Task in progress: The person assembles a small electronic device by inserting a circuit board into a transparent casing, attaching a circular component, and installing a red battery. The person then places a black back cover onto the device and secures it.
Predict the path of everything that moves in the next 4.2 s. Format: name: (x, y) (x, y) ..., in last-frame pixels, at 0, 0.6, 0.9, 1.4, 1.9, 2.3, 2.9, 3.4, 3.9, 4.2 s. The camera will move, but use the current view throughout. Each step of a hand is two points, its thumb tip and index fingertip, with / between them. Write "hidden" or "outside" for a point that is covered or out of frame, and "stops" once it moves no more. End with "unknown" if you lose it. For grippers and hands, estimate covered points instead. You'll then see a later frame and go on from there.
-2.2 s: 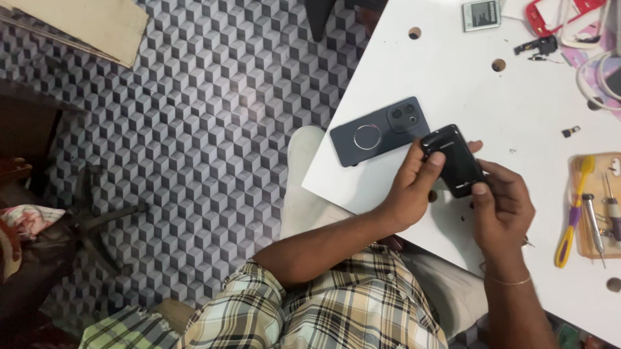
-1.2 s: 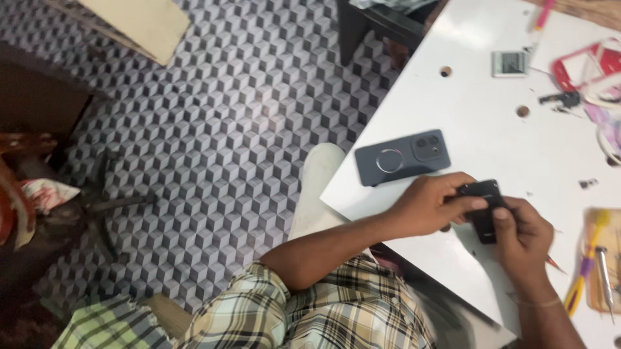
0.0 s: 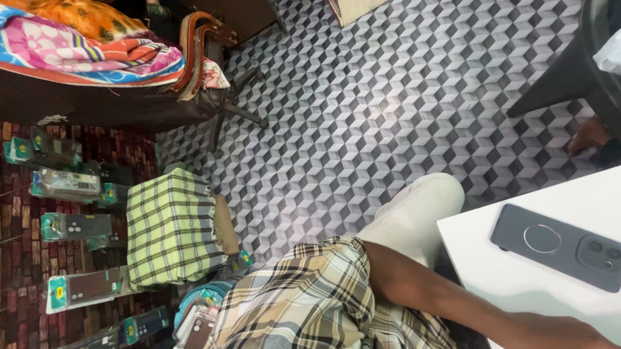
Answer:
left hand: outside outside outside (611, 334)/(610, 341) outside outside outside outside outside outside
right hand: (353, 262)/(340, 260) (347, 262)/(326, 260) (346, 269)/(329, 263) (598, 341)/(587, 329) outside outside outside outside outside outside

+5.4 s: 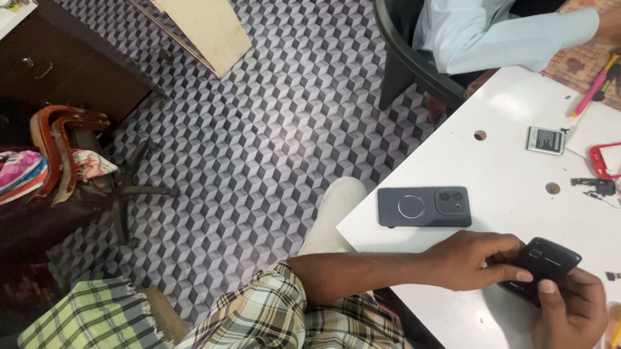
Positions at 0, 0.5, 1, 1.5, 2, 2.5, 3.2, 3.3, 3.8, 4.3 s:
small black phone: (541, 270) (567, 275) (553, 257) (560, 262) (544, 252) (547, 255) (558, 257) (559, 250) (566, 258) (577, 265)
left hand: (525, 282)/(516, 265) (528, 295)/(513, 277) (520, 278)/(505, 267) (518, 281)/(507, 266) (513, 272)/(493, 265) (513, 271)/(503, 260) (524, 270)/(525, 200) (538, 271)/(555, 195) (521, 236)/(521, 194) (530, 285)/(514, 269)
right hand: (544, 282)/(557, 274) (561, 285)/(571, 279) (533, 283)/(548, 274) (533, 277)/(552, 277) (526, 274)/(539, 266) (524, 273)/(541, 274) (533, 274)/(550, 275) (536, 270)/(547, 280) (542, 270)/(559, 272) (550, 283)/(570, 278)

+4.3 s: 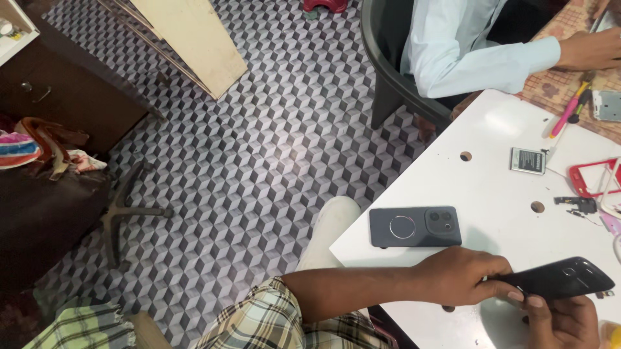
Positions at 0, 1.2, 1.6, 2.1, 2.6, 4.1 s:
small black phone: (557, 280) (543, 280) (548, 284) (539, 303) (534, 298) (499, 284)
left hand: (514, 300)/(498, 284) (513, 298)/(497, 283) (518, 300)/(494, 291) (518, 312)/(504, 290) (513, 298)/(495, 286) (499, 277)/(490, 273)
right hand: (534, 299)/(553, 294) (523, 299)/(539, 298) (527, 302)/(541, 295) (557, 309)/(545, 303) (555, 310)/(539, 303) (539, 296)/(525, 291)

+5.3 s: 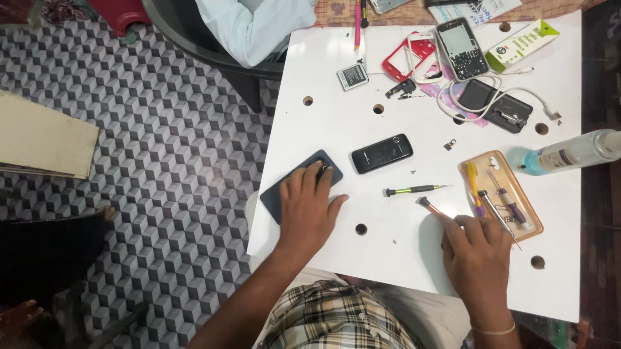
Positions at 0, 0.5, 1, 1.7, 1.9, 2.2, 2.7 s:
blue-gray smartphone with ring on its case: (301, 186) (301, 186) (304, 193) (327, 202) stops
green and black precision screwdriver: (415, 189) (412, 184) (423, 193) (437, 184) stops
copper-red and black precision screwdriver: (439, 213) (419, 198) (428, 199) (437, 190) stops
left hand: (346, 198)/(329, 171) (310, 211)/(317, 188) (317, 211)/(296, 180) (333, 224)/(322, 185) stops
right hand: (446, 234)/(444, 216) (427, 200)/(419, 181) (440, 206)/(436, 190) (444, 200)/(449, 195) (445, 198)/(450, 192) stops

